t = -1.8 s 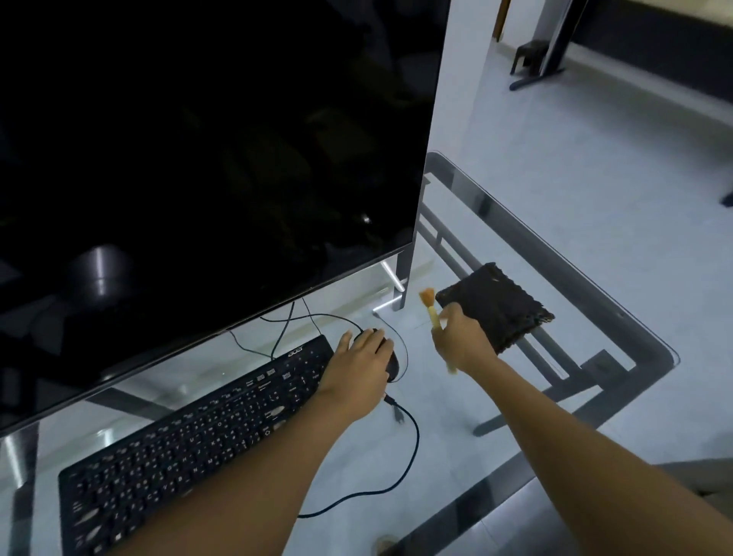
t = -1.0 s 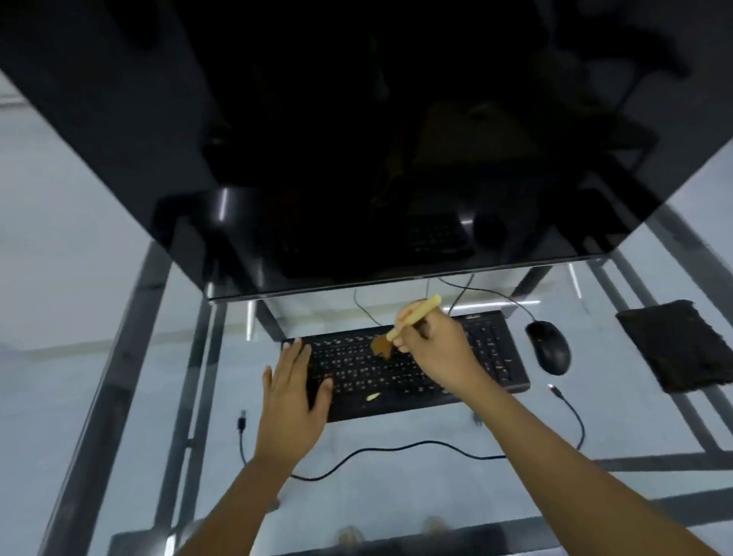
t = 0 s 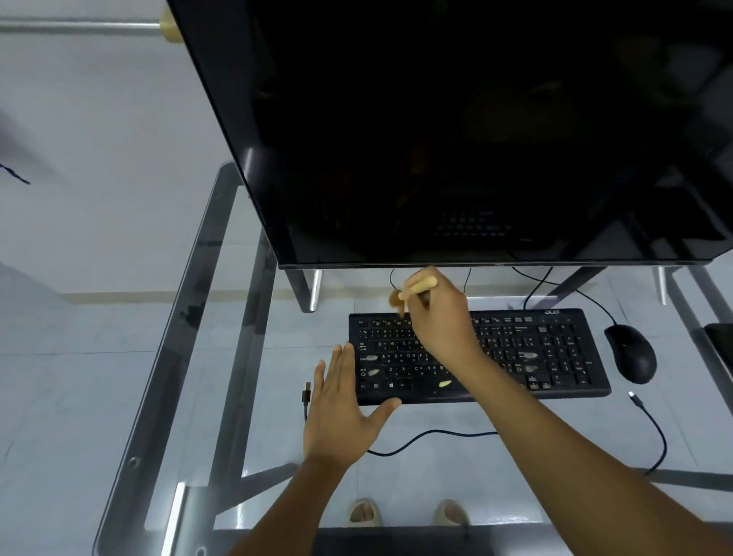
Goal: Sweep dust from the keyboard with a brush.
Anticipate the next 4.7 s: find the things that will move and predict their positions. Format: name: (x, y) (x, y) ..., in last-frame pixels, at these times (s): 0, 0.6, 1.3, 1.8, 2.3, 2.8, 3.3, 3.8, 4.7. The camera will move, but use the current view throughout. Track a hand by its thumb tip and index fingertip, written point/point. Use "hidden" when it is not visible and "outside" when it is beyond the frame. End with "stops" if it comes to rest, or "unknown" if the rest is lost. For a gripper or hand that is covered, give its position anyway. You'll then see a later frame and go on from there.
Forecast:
small yellow-handled brush: (412, 290) (419, 320) (437, 324) (400, 292) (405, 294) (410, 316) (415, 354) (436, 334) (495, 325)
left hand: (400, 393)/(348, 339) (399, 396)/(345, 342) (401, 399)/(346, 344) (401, 398)/(346, 342) (400, 397)/(345, 342) (399, 398)/(344, 342) (399, 398)/(344, 343) (398, 395)/(352, 340) (458, 408)/(426, 352)
right hand: (407, 292)/(406, 292) (423, 314)/(419, 315) (429, 322)/(428, 323) (401, 287)/(399, 289) (408, 291)/(404, 291) (418, 308)/(414, 308) (417, 336)/(414, 340) (443, 320)/(440, 322) (498, 316)/(495, 319)

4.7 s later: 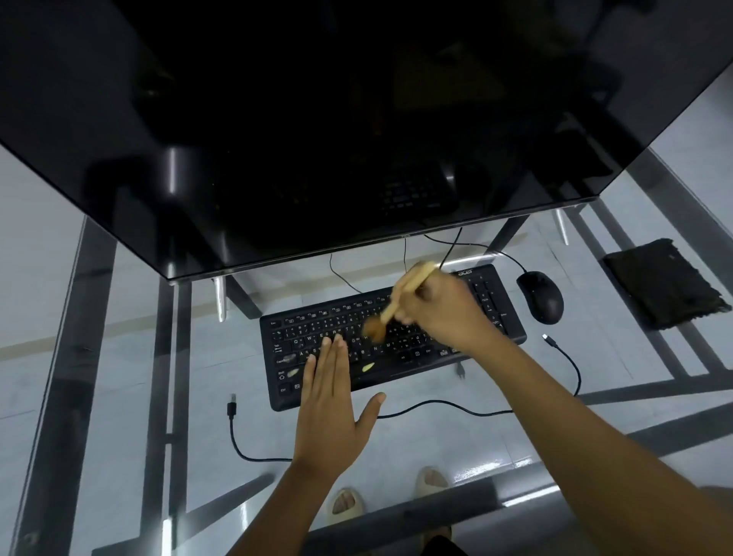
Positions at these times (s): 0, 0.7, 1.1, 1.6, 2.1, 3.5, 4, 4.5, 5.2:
small yellow-handled brush: (400, 300) (430, 312) (455, 277) (468, 272) (471, 264) (536, 278) (468, 262) (416, 292) (355, 334)
left hand: (382, 391)/(343, 341) (399, 379)/(347, 328) (401, 354)/(368, 320) (439, 365)/(415, 332) (437, 340)/(405, 305) (455, 345)/(412, 307) (360, 339)/(317, 310) (314, 378)/(255, 355) (307, 401)/(263, 365)
right hand: (401, 291)/(398, 295) (432, 301)/(429, 303) (453, 272)/(451, 273) (470, 269)/(465, 270) (474, 252)/(475, 256) (538, 271)/(538, 277) (471, 254)/(469, 256) (412, 289)/(410, 297) (356, 322)/(349, 327)

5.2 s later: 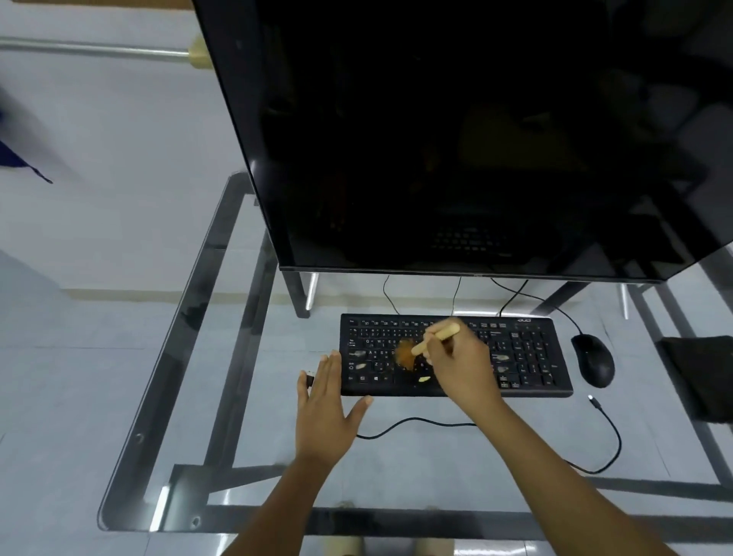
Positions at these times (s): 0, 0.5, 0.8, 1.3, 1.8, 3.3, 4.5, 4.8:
small yellow-handled brush: (427, 344) (420, 324) (407, 298) (395, 295) (388, 297) (423, 336) (469, 336) (496, 316)
left hand: (369, 391)/(338, 352) (376, 391)/(334, 340) (367, 387)/(339, 345) (367, 386)/(340, 348) (381, 387)/(338, 337) (383, 389)/(338, 334) (422, 386)/(405, 349) (423, 390)/(406, 352)
right hand: (430, 334)/(424, 336) (422, 316)/(417, 320) (409, 300)/(404, 300) (396, 298)/(391, 297) (391, 299)/(383, 298) (428, 322)/(429, 324) (477, 322)/(477, 326) (494, 310)/(494, 316)

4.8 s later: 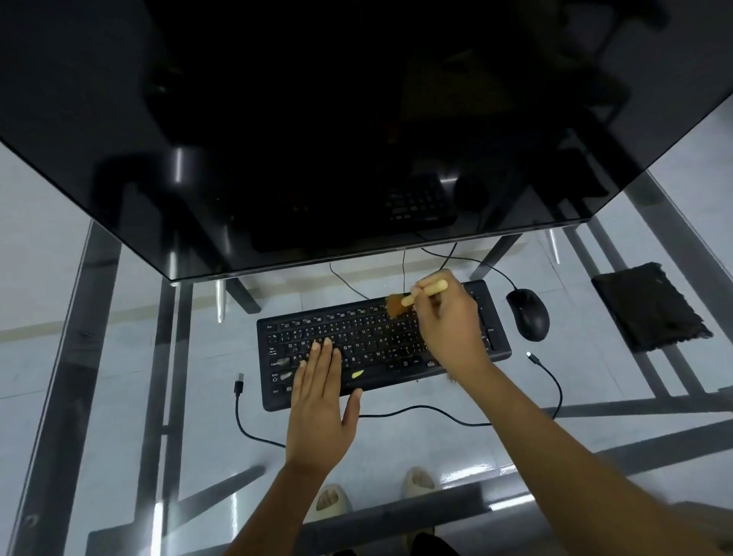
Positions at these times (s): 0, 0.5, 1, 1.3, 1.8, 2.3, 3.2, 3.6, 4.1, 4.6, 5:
small yellow-handled brush: (417, 296) (437, 293) (415, 278) (376, 293) (353, 302) (400, 305) (488, 269) (488, 299) (503, 316) (504, 314) (491, 287)
left hand: (358, 387)/(336, 349) (357, 387)/(335, 350) (358, 387)/(336, 349) (358, 388)/(335, 349) (357, 385)/(330, 344) (378, 381)/(350, 341) (439, 366)/(404, 313) (441, 369)/(403, 315) (440, 369)/(401, 316) (438, 369)/(402, 318) (432, 366)/(399, 319)
right hand: (414, 290)/(415, 297) (432, 285)/(434, 290) (412, 274)/(414, 275) (377, 281)/(384, 284) (353, 284)/(361, 286) (403, 291)/(406, 293) (489, 261)/(491, 263) (494, 282)/(493, 285) (506, 296)/(510, 301) (516, 294)/(511, 301) (500, 274)/(496, 278)

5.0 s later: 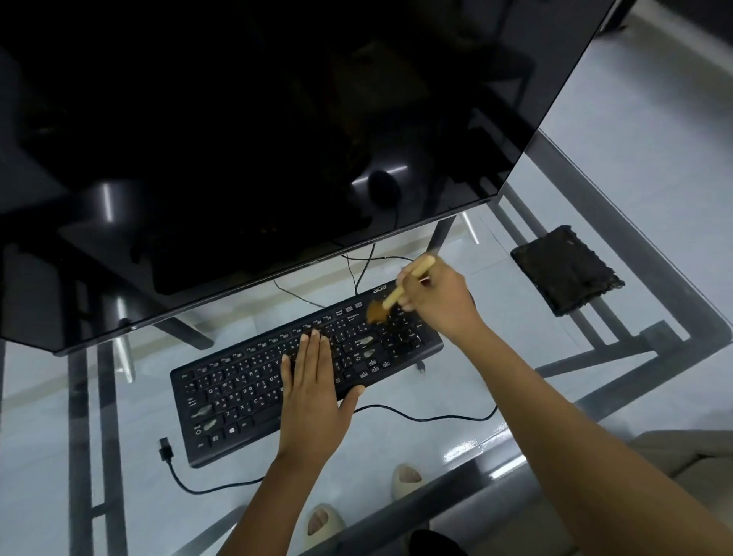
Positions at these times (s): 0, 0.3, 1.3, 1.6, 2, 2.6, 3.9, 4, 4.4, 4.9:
small yellow-handled brush: (402, 288) (371, 296) (239, 367) (235, 366) (203, 352) (185, 374) (261, 378) (295, 336) (312, 355) (331, 340)
left hand: (361, 381)/(322, 338) (334, 394)/(297, 353) (232, 444)/(166, 411) (229, 449)/(169, 416) (227, 447)/(164, 417) (227, 448)/(169, 419) (248, 446)/(193, 407) (266, 437)/(219, 393) (297, 425)/(247, 379) (304, 425)/(251, 378)
right hand: (408, 274)/(406, 278) (375, 289)/(371, 294) (236, 350)/(235, 354) (235, 352)/(231, 356) (200, 348)/(197, 351) (189, 369)/(177, 372) (261, 373)/(256, 369) (295, 340)/(288, 335) (316, 347)/(312, 346) (334, 327)/(330, 328)

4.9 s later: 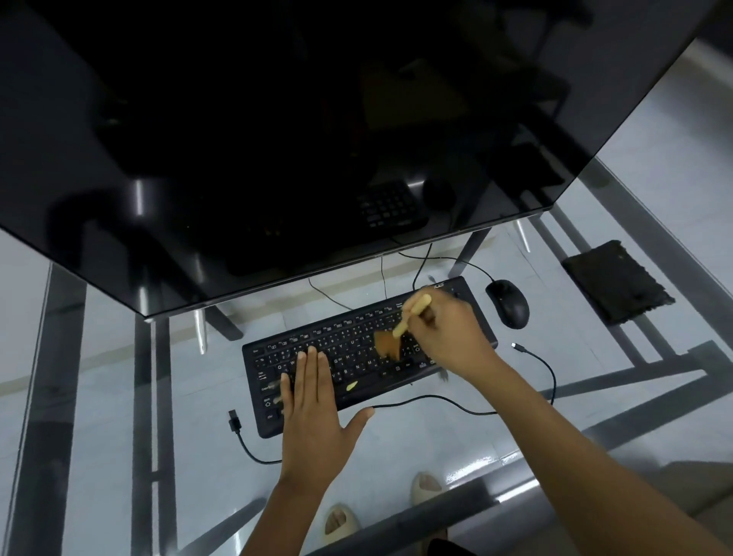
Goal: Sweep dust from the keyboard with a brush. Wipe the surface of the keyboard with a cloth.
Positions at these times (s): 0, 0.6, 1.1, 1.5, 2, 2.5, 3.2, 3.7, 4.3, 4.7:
small yellow-handled brush: (404, 324) (518, 287) (563, 293) (573, 300) stops
black cloth: (616, 282) (616, 282) (616, 282) (602, 283) (588, 262) (373, 356) (335, 358) (332, 406) (309, 408) (312, 361)
left hand: (371, 403)/(321, 355) (451, 353)/(405, 304) (573, 290)/(552, 259) (596, 268)/(566, 259) (578, 249)/(566, 247) (335, 349)/(327, 342) (298, 425)/(251, 340) (288, 430)/(245, 343) (285, 428)/(238, 340) (285, 436)/(226, 337)
right hand: (410, 312)/(407, 312) (537, 300)/(534, 299) (573, 298)/(579, 290) (630, 272)/(646, 264) (622, 251)/(624, 246) (396, 333)/(380, 307) (309, 372)/(293, 348) (310, 437)/(279, 402) (272, 432)/(253, 402) (296, 355)/(290, 331)

